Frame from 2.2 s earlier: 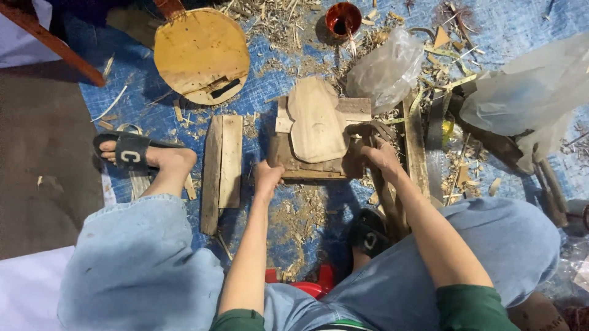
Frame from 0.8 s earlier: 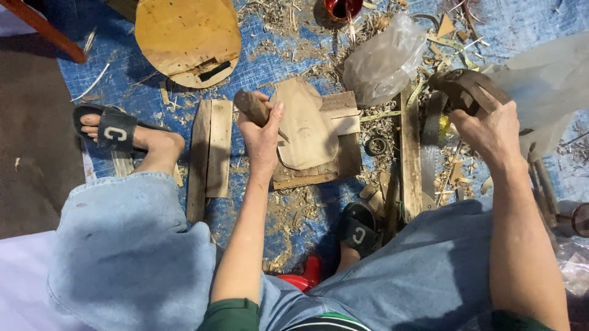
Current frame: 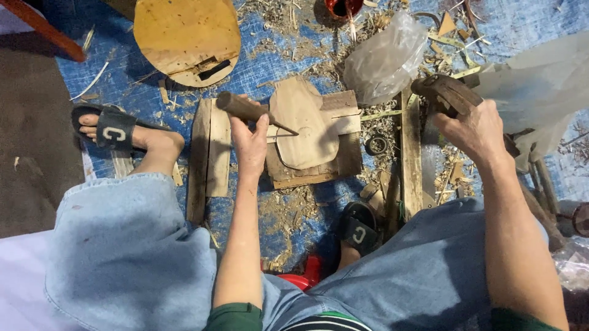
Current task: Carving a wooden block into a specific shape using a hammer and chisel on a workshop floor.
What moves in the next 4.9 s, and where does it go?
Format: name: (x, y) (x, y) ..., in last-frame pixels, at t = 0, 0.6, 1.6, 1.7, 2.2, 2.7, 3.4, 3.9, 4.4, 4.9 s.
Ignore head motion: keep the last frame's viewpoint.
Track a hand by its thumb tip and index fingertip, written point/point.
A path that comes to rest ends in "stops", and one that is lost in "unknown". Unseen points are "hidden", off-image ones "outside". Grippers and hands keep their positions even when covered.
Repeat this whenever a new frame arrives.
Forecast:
claw hammer with long wooden handle: (457, 101) (439, 101) (428, 106) (427, 107) (421, 111) (397, 109) (381, 53) (402, 61) (383, 58) (354, 79)
wooden-handled chisel: (253, 112) (249, 119) (254, 121) (256, 119) (265, 116) (286, 101) (312, 97) stops
left hand: (267, 120)/(246, 96) (262, 114)/(253, 109) (269, 105)/(260, 110) (274, 106)/(265, 111) (282, 106)/(273, 104) (305, 91)/(301, 96) (327, 98)/(322, 99) (328, 96)/(323, 92) stops
right hand: (444, 119)/(444, 103) (430, 122)/(424, 88) (421, 126)/(421, 112) (421, 126)/(418, 111) (414, 123)/(418, 124) (370, 110)/(393, 125) (352, 60)/(357, 63) (362, 76)/(368, 85) (358, 80)/(353, 77) (341, 92)/(328, 87)

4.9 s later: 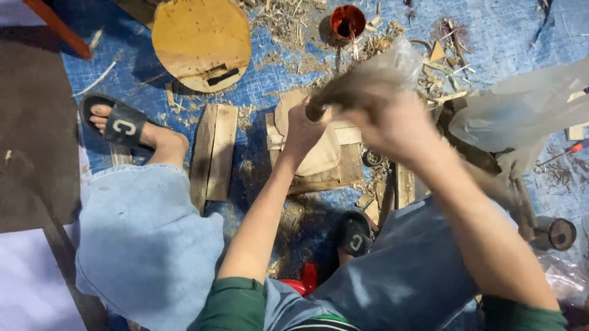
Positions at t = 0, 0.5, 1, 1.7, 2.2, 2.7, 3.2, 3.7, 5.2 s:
claw hammer with long wooden handle: (364, 94) (356, 97) (353, 94) (421, 77) (382, 82) (361, 93) (359, 92) (366, 99) (361, 95)
wooden-handled chisel: (315, 112) (313, 115) (312, 113) (315, 107) (313, 106) (305, 101) (318, 114) (315, 114) (312, 116)
left hand: (333, 110)/(328, 105) (331, 115)/(328, 107) (324, 116)/(326, 104) (329, 110)/(325, 99) (328, 105)/(322, 95) (325, 98)/(319, 97) (333, 117)/(332, 109) (334, 112)/(327, 112) (328, 112)/(326, 107)
right hand: (351, 105)/(339, 100) (336, 106)/(349, 107) (331, 101)/(356, 108) (386, 97)/(388, 91) (346, 95)/(344, 85) (340, 103)/(346, 92) (342, 109)/(349, 95) (344, 111)/(362, 113) (339, 111)/(347, 98)

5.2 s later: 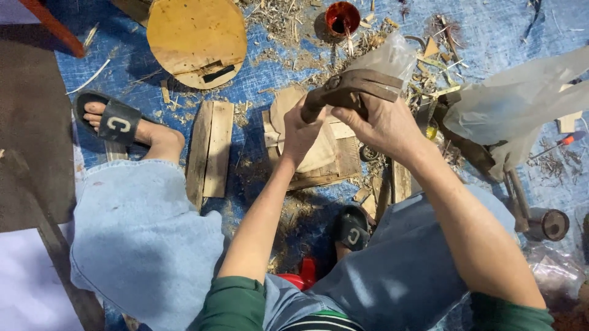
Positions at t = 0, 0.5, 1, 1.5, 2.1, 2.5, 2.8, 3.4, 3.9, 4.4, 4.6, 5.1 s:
claw hammer with long wooden handle: (357, 92) (331, 103) (365, 96) (384, 74) (384, 78) (380, 80) (379, 81) (359, 92) (368, 89) stops
wooden-handled chisel: (308, 114) (281, 113) (304, 112) (307, 114) (309, 111) (310, 111) (309, 111) (307, 115) (302, 112) (286, 112) (287, 113) (281, 111)
left hand: (325, 110)/(322, 105) (304, 113)/(299, 113) (322, 111)/(316, 108) (324, 114)/(315, 104) (325, 112)/(318, 104) (322, 113)/(320, 105) (325, 113)/(317, 99) (320, 114)/(317, 115) (326, 116)/(310, 114) (311, 104)/(300, 110) (313, 104)/(302, 109) (304, 102)/(294, 108)
right hand: (335, 108)/(342, 95) (309, 111)/(324, 110) (335, 97)/(359, 110) (360, 87)/(353, 77) (348, 93)/(337, 92) (361, 99)/(342, 82) (344, 82)/(344, 76) (338, 109)/(343, 91) (348, 104)/(350, 90) (346, 103)/(352, 92) (343, 100)/(348, 90) (348, 104)/(352, 95)

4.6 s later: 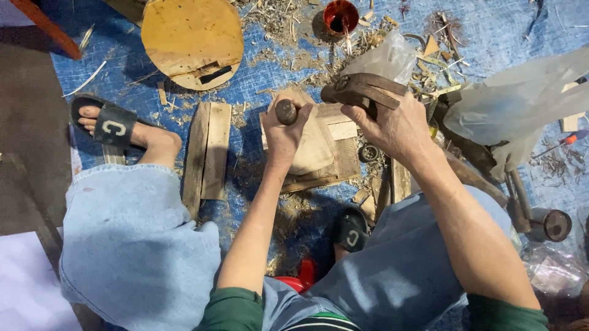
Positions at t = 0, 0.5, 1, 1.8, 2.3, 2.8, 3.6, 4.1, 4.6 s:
claw hammer with long wooden handle: (368, 94) (368, 94) (366, 95) (373, 76) (376, 80) (348, 90) (418, 74) (375, 93) (350, 104)
wooden-handled chisel: (286, 113) (280, 111) (278, 112) (294, 114) (299, 113) (301, 114) stops
left hand: (313, 104)/(301, 109) (303, 102)/(293, 108) (305, 103)/(293, 112) (315, 110)/(303, 121) (318, 107)/(308, 109) (324, 108)/(307, 94) (321, 109)/(309, 104) (319, 110)/(311, 111) (322, 106)/(313, 110)
right hand: (343, 101)/(348, 90) (348, 104)/(352, 95) (343, 106)/(349, 95) (354, 88)/(350, 87) (342, 106)/(339, 92) (319, 105)/(314, 97) (361, 96)/(360, 84) (361, 94)/(367, 84) (341, 102)/(329, 93)

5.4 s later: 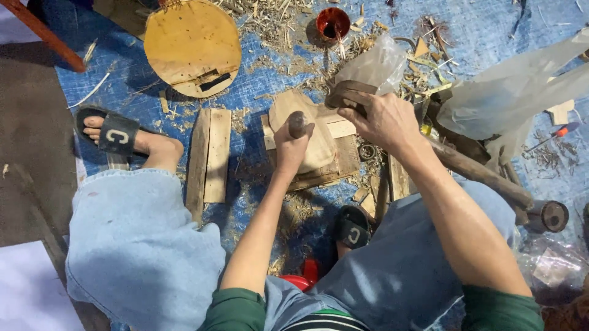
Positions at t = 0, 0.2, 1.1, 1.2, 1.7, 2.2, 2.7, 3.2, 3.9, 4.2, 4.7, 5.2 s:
claw hammer with long wooden handle: (364, 103) (370, 98) (391, 103) (392, 104) (385, 110) (369, 109) (361, 109) (361, 128) (351, 140) (348, 139) stops
wooden-handled chisel: (297, 125) (275, 120) (264, 175) (267, 174) (272, 167) (237, 150) (195, 170) (200, 181) (251, 131) (259, 125) (261, 122) (264, 119)
left hand: (312, 124)/(305, 122) (298, 120)/(288, 119) (276, 168)/(269, 170) (279, 167)/(272, 169) (281, 160)/(272, 162) (249, 141)/(246, 142) (213, 147)/(210, 149) (211, 155)/(213, 153) (273, 115)/(261, 126) (281, 111)/(271, 121) (282, 111)/(275, 119) (287, 109)/(278, 116)
right hand: (335, 107)/(364, 119) (342, 102)/(376, 119) (366, 110)/(394, 114) (366, 112)/(394, 116) (362, 117)/(389, 120) (345, 120)/(371, 114) (349, 124)/(365, 111) (350, 139)/(364, 128) (344, 149)/(356, 145) (341, 148)/(352, 140) stops

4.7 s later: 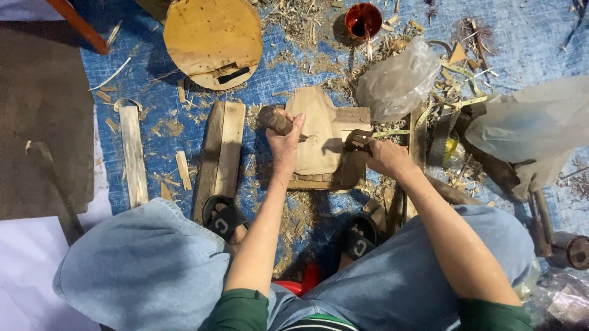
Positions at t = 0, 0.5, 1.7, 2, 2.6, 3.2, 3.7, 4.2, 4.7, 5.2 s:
claw hammer with long wooden handle: (365, 144) (364, 146) (364, 147) (365, 146) (374, 83) (346, 100) (360, 88) (351, 95) stops
wooden-handled chisel: (280, 122) (282, 120) (291, 116) (305, 117) (303, 111) (307, 114) (311, 109) (311, 111) stops
left hand: (302, 113)/(293, 120) (307, 112)/(297, 117) (319, 111)/(305, 112) (331, 110)/(318, 115) (328, 104)/(318, 108) (331, 106)/(323, 107) (325, 107)/(319, 110) (328, 110)/(322, 107) (333, 108)/(325, 106) (332, 107)/(323, 107)
right hand: (363, 155)/(370, 146) (359, 156)/(368, 150) (363, 158)/(370, 153) (357, 149)/(371, 153) (333, 100)/(342, 93) (316, 104)/(336, 107) (325, 98)/(341, 87) (323, 103)/(347, 103) (317, 100)/(342, 103) (325, 102)/(339, 100)

